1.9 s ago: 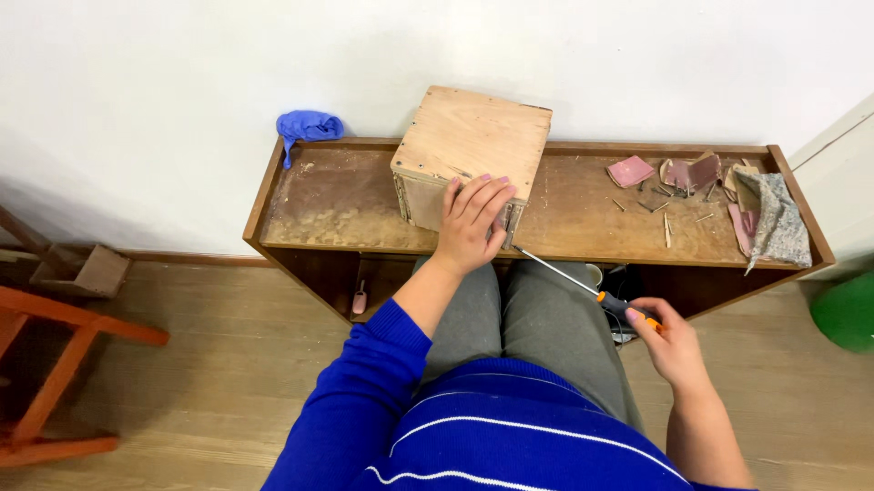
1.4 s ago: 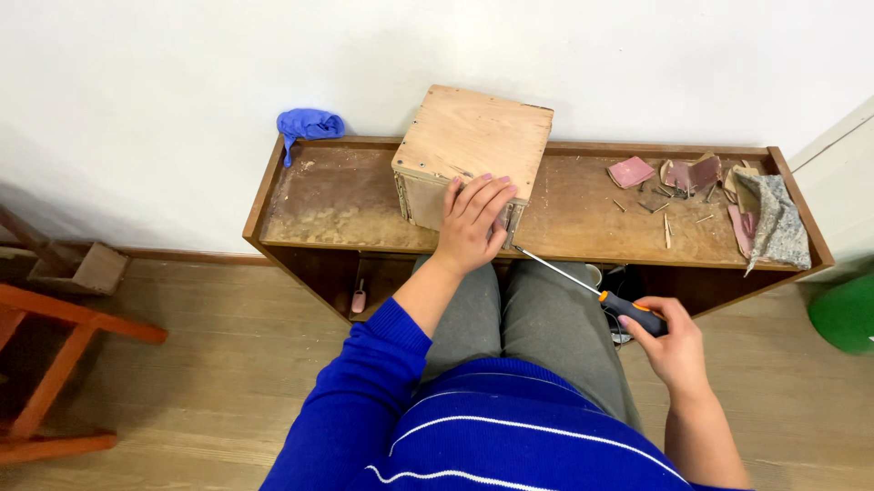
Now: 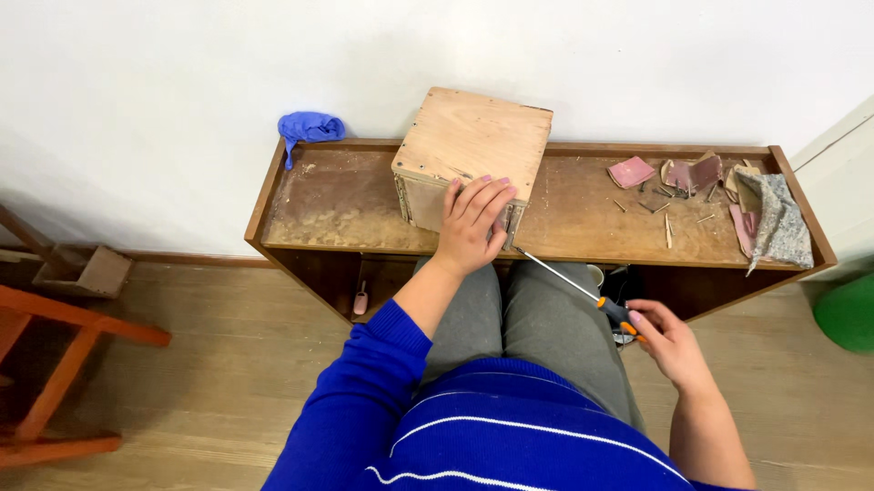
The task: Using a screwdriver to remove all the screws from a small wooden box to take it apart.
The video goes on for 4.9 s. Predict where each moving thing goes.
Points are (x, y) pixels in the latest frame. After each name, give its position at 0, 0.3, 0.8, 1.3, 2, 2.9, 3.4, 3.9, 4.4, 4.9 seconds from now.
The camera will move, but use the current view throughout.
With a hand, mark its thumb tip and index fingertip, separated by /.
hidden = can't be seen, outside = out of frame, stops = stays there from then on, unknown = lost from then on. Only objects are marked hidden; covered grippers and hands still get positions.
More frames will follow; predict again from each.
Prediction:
left hand: (496, 219)/(516, 188) (497, 220)/(516, 189) (496, 220)/(516, 188) (497, 219)/(516, 189) (512, 227)/(531, 200) (522, 247)/(521, 250) stops
right hand: (631, 312)/(628, 305) (631, 320)/(641, 300) (632, 318)/(645, 299) (642, 311)/(640, 303) (635, 315)/(644, 299) (648, 320)/(657, 305) (638, 321)/(637, 316) (647, 316)/(641, 314) (643, 322)/(650, 305) (639, 326)/(653, 305)

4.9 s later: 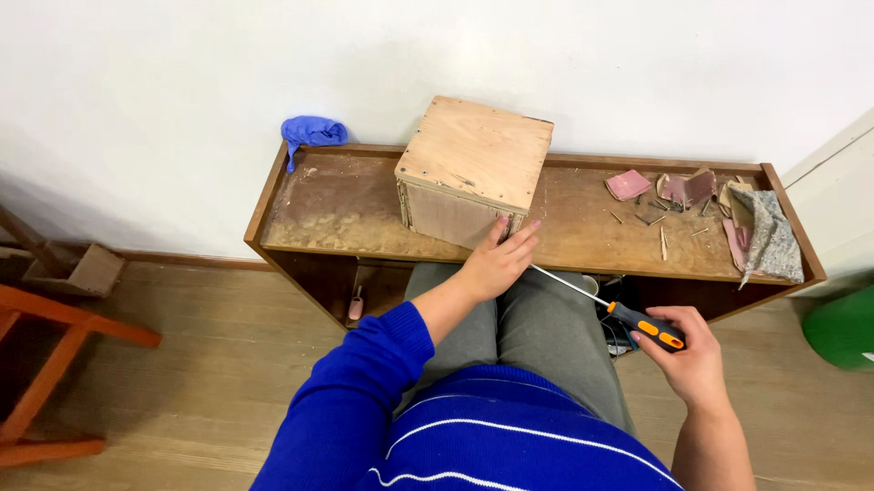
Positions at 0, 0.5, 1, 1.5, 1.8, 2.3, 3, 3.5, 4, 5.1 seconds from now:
black and orange screwdriver: (613, 308) (612, 312) (610, 314) (624, 332) (634, 346) (692, 343) (706, 300) (719, 256) (654, 163) (554, 120)
small wooden box: (472, 170) (472, 170) (472, 170) (472, 170) (472, 170) (472, 170) (469, 175) (520, 175) stops
left hand: (525, 252)/(523, 258) (523, 256)/(525, 259) (522, 257)/(525, 258) (574, 257)/(568, 264) (606, 241)/(608, 245) (604, 231)/(630, 218) (419, 207)/(397, 181) (477, 228)/(457, 209) (499, 221)/(483, 177) (500, 223)/(482, 181)
right hand: (635, 335)/(649, 315) (636, 337)/(648, 317) (636, 339)/(647, 322) (653, 355)/(661, 338) (663, 371)/(671, 354) (721, 375)/(740, 358) (707, 329)/(687, 316) (752, 300)/(770, 294) (752, 118)/(751, 105) (629, 21)/(595, 36)

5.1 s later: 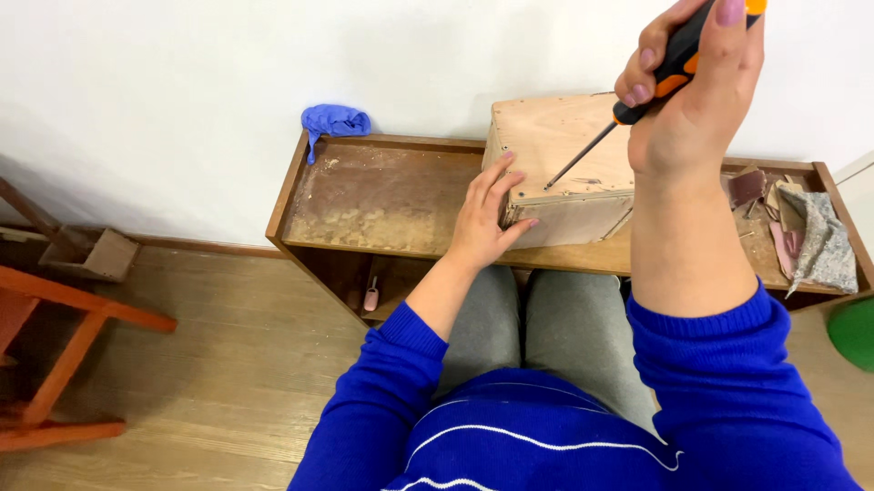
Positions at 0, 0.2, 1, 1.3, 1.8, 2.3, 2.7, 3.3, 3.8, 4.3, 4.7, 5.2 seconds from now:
black and orange screwdriver: (625, 115) (626, 117) (604, 116) (618, 105) (607, 100) (597, 89) (587, 92) (591, 88) (585, 73) (591, 69) (583, 71) (581, 74)
left hand: (537, 219)/(521, 175) (537, 218)/(521, 174) (536, 218)/(520, 175) (537, 219)/(520, 176) (568, 83)/(572, 19) (663, 18)/outside (629, 21)/outside (631, 21)/outside (639, 33)/outside (632, 32)/outside (640, 40)/outside (617, 35)/outside
right hand: (737, 2)/(680, 19) (740, 7)/(690, 21) (650, 4)/(645, 16) (734, 4)/(676, 2) (684, 18)/(636, 19) (632, 54)/outside (622, 50)/(608, 30) (630, 47)/(607, 31) (584, 66)/(605, 38) (583, 65)/(607, 51) (568, 77)/(593, 58) (582, 77)/(574, 54)

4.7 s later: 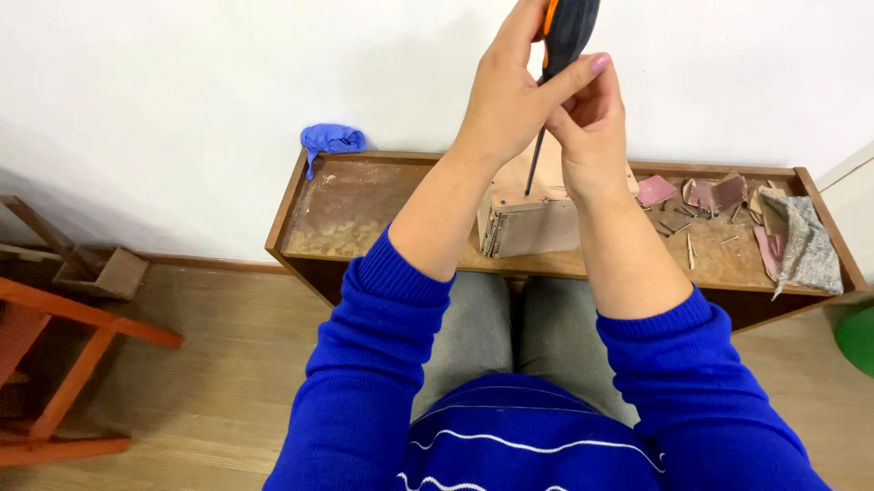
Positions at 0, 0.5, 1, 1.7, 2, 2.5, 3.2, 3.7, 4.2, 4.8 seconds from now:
black and orange screwdriver: (552, 86) (551, 89) (548, 98) (553, 97) (557, 97) (515, 85) (511, 103) (507, 106) (508, 107) (527, 111)
small metal screw: (527, 195) (527, 195) (527, 195) (527, 195) (527, 195) (523, 195) (622, 167) (679, 211) (677, 221) hidden
left hand: (600, 57)/(579, 11) (579, 53)/(578, 4) (569, 56)/(573, 13) (582, 75)/(573, 28) (579, 81)/(574, 35) (540, 49)/(521, 31) (540, 76)/(526, 54) (534, 78)/(520, 61) (536, 78)/(522, 57) (567, 100)/(530, 90)
right hand: (540, 92)/(563, 74) (553, 91)/(546, 70) (561, 96)/(542, 84) (542, 114)/(549, 93) (543, 117)/(556, 95) (521, 195)/(535, 195) (627, 165)/(625, 162) (683, 217)/(687, 213) (682, 224)/(683, 218) (650, 102)/(657, 77)

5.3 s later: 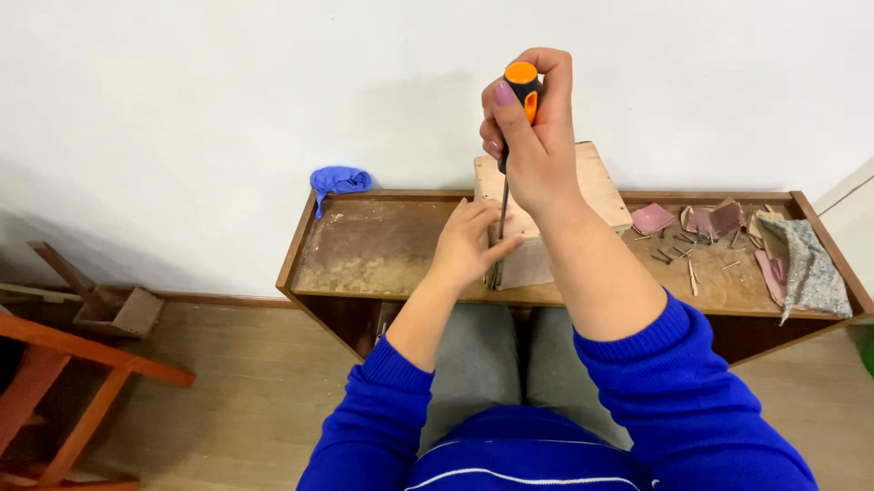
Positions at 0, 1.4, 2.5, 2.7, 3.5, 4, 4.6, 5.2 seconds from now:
black and orange screwdriver: (511, 150) (518, 140) (514, 139) (519, 141) (523, 151) (518, 143) (517, 146) (554, 206)
left hand: (520, 234)/(508, 217) (512, 250)/(509, 221) (512, 251)/(508, 221) (512, 251)/(507, 222) (512, 252)/(507, 224) (504, 242)/(507, 226) (502, 233)/(491, 234) (504, 224)/(490, 233)
right hand: (500, 82)/(513, 80) (522, 65)/(526, 61) (554, 63)/(496, 80) (540, 84)/(521, 73) (536, 97)/(521, 85) (525, 99)/(515, 95) (554, 107)/(500, 85) (513, 219)/(539, 201)

